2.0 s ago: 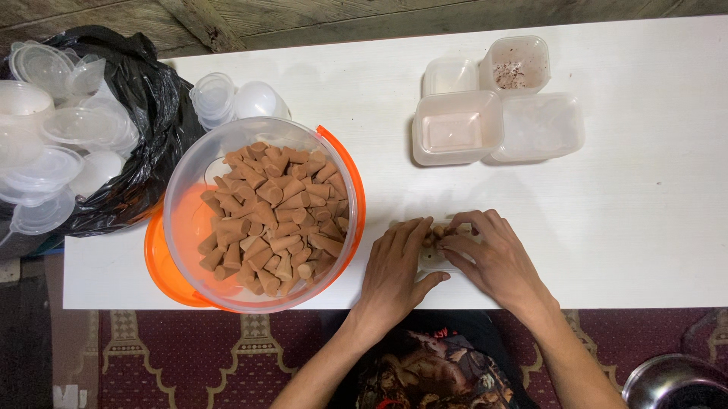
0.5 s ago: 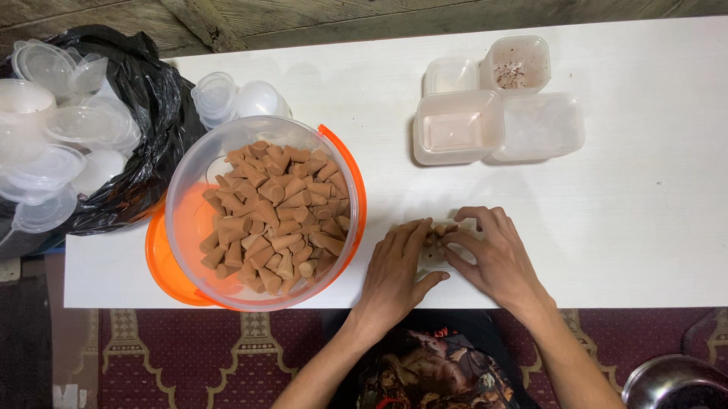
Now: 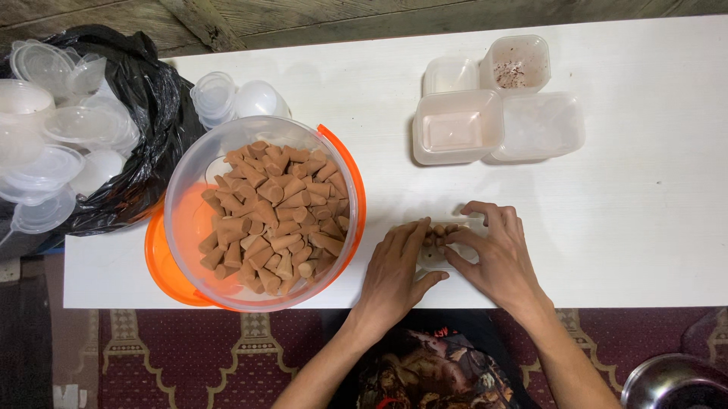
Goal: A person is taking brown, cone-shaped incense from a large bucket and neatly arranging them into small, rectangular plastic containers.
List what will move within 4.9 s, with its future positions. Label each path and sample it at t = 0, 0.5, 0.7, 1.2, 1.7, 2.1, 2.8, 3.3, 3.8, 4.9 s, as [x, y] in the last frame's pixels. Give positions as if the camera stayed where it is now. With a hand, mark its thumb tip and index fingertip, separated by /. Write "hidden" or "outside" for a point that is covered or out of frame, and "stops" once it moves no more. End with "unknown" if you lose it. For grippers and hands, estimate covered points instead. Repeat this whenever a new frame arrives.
brown incense cone: hidden hidden hidden hidden hidden hidden hidden hidden [271, 191] [344, 188]
left hand: [446, 274]/[429, 220] [445, 277]/[429, 222] [445, 275]/[428, 219] [446, 275]/[429, 219] [446, 275]/[428, 220] [450, 308]/[433, 243] [197, 221]/[192, 206] [211, 213]/[222, 190] [234, 206]/[232, 204] [270, 245]/[265, 239]
right hand: [441, 249]/[451, 245] [445, 253]/[455, 243] [452, 252]/[460, 250] [447, 250]/[457, 251] [447, 250]/[458, 254] [468, 247]/[471, 226] [366, 205]/[364, 193] [282, 210]/[300, 196] [293, 205]/[304, 188] [380, 192]/[370, 182]

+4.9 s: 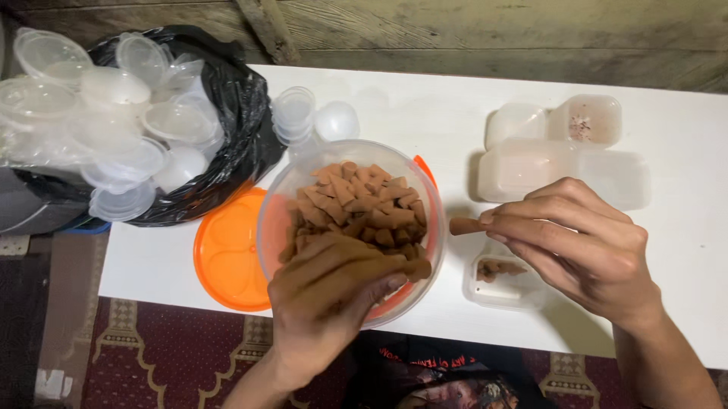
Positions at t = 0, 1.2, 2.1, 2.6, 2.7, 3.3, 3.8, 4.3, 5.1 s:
brown incense cone: [466, 225] [526, 277] [524, 276] [541, 283] [541, 283] hidden hidden hidden hidden
brown incense cone: [414, 269] [510, 272] [514, 274] [528, 282] [528, 282] hidden hidden hidden hidden
left hand: [401, 273]/[397, 267] [525, 282]/[517, 283] [525, 297]/[521, 279] [546, 339]/[540, 313] [552, 362]/[549, 349] [331, 281]/[319, 278] [318, 264]/[327, 240] [307, 249]/[317, 233] [345, 262]/[335, 260]
right hand: [500, 233]/[491, 222] [534, 289]/[532, 293] [530, 297]/[529, 285] [565, 294]/[566, 284] [571, 293]/[572, 282] [492, 264]/[493, 246] [415, 268]/[419, 254] [400, 262]/[414, 251] [412, 246]/[401, 214]

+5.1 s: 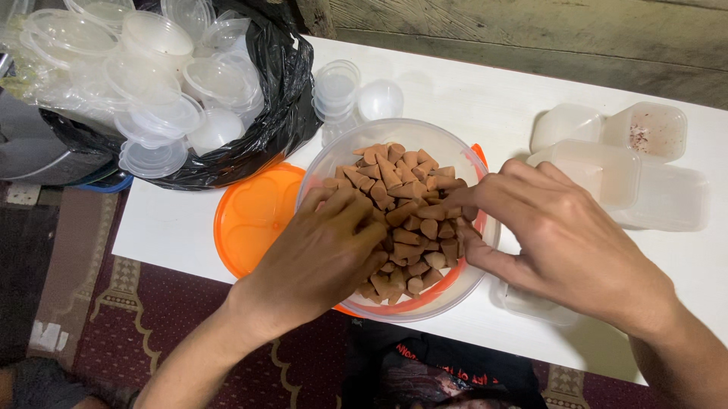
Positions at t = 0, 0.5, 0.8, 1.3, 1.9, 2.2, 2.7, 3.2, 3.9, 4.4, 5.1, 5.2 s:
brown incense cone: [435, 211] [496, 220] [511, 228] [541, 241] [553, 258] [573, 284] [614, 317] [584, 314] [537, 300] [532, 298] stops
brown incense cone: hidden hidden hidden hidden [392, 265] [433, 298] [544, 400] [571, 348] [519, 298] hidden hidden hidden
left hand: [380, 248]/[369, 245] [388, 272]/[403, 273] [384, 270]/[387, 282] [386, 279]/[391, 268] [380, 286]/[378, 275] [397, 308]/[423, 296] [548, 405]/[549, 391] [581, 353]/[574, 342] [516, 298]/[525, 298] [510, 300]/[517, 301] [499, 301]/[507, 293] [507, 309]/[515, 291]
right hand: [461, 238]/[452, 203] [502, 225]/[495, 209] [520, 229]/[516, 216] [552, 239]/[549, 235] [562, 264]/[557, 257] [585, 301]/[579, 283] [637, 334]/[630, 316] [592, 330]/[576, 312] [545, 307]/[535, 310] [539, 306]/[534, 314] [532, 308]/[532, 318] [533, 309]/[531, 317]

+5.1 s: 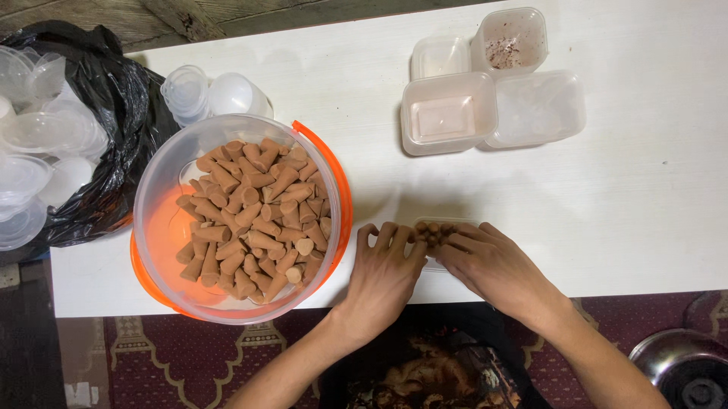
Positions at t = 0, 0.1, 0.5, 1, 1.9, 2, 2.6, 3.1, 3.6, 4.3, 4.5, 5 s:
small clear rectangular plastic container: [444, 243] [444, 243] [448, 244] [452, 228] stops
brown incense cone: [433, 250] [434, 251] [432, 256] [440, 240] [441, 237] [441, 237] hidden hidden [438, 238] stops
brown incense cone: hidden hidden [418, 253] [427, 239] [427, 237] [427, 237] hidden hidden [428, 237] stops
left hand: [415, 258]/[418, 250] [421, 265]/[423, 245] [428, 285]/[418, 214] [439, 252]/[425, 198] [437, 258]/[430, 244] [436, 260]/[429, 242] [436, 251]/[424, 195] stops
right hand: [441, 258]/[446, 267] [440, 259]/[443, 266] [465, 276]/[470, 229] [459, 255]/[480, 199] [443, 245]/[456, 244] [443, 244]/[455, 243] [434, 243]/[428, 239] [430, 245]/[435, 244] [460, 236]/[455, 239] [452, 247]/[439, 249] [455, 247]/[449, 245] [440, 246]/[440, 242]

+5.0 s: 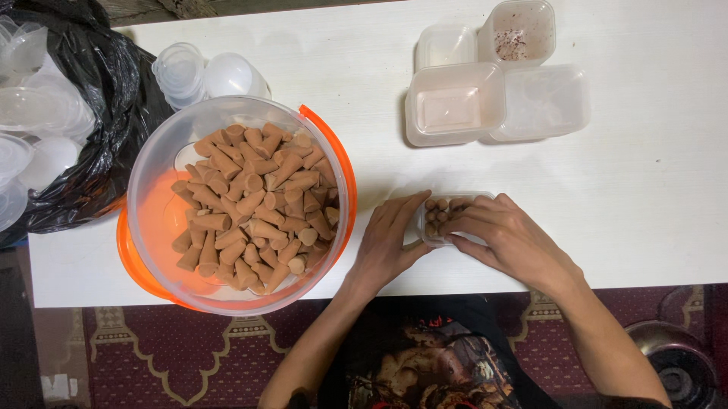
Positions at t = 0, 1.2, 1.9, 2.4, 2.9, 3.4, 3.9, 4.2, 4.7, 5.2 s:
brown incense cone: hidden hidden hidden hidden [286, 174] [281, 183] [291, 194] [302, 193] [336, 216] [447, 238]
brown incense cone: hidden hidden hidden hidden hidden hidden [207, 180] [176, 199] [177, 220] [337, 334]
left hand: [441, 242]/[429, 191] [439, 251]/[416, 190] outside/[294, 383] [164, 258]/[149, 251] [146, 221]/[150, 209] [183, 205]/[203, 203] [184, 205]/[197, 211] [161, 221]/[151, 187] [176, 244]/[166, 181] [344, 352]/[343, 331]
right hand: [443, 239]/[443, 234] [464, 231]/[461, 225] [398, 243]/[390, 230] [297, 184]/[291, 175] [314, 182]/[303, 174] [287, 196]/[292, 177] [292, 203]/[294, 187] [298, 202]/[300, 185] [349, 223]/[340, 208] [476, 257]/[460, 235]

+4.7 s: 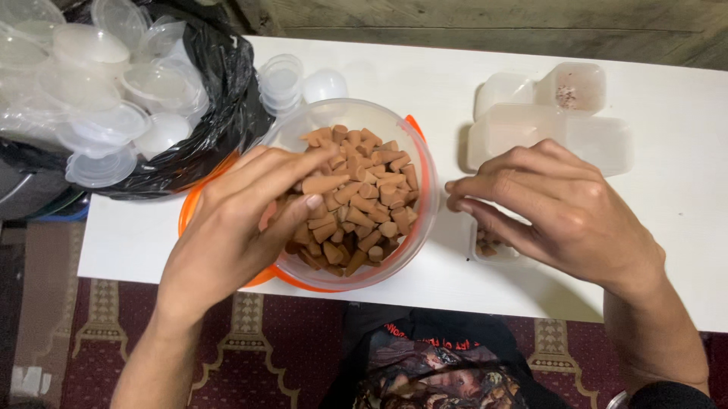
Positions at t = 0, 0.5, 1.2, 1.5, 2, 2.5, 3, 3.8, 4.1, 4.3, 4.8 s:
brown incense cone: [455, 200] [545, 232] [549, 254] [531, 250] [521, 250] stops
brown incense cone: [324, 183] [461, 295] [523, 251] [519, 248] [517, 248] [515, 248] stops
left hand: [320, 203]/[331, 147] [477, 305]/[471, 290] [527, 255]/[530, 250] [524, 248]/[530, 247] [513, 250]/[514, 251] [510, 249]/[512, 251] [520, 264]/[519, 241] [504, 266]/[500, 214] stops
right hand: [466, 207]/[461, 193] [570, 251]/[558, 229] [562, 267]/[543, 256] [537, 254]/[530, 255] [530, 255]/[528, 263] [529, 255]/[530, 263] [534, 255]/[531, 257] [528, 255]/[527, 258] [527, 258]/[530, 262] stops

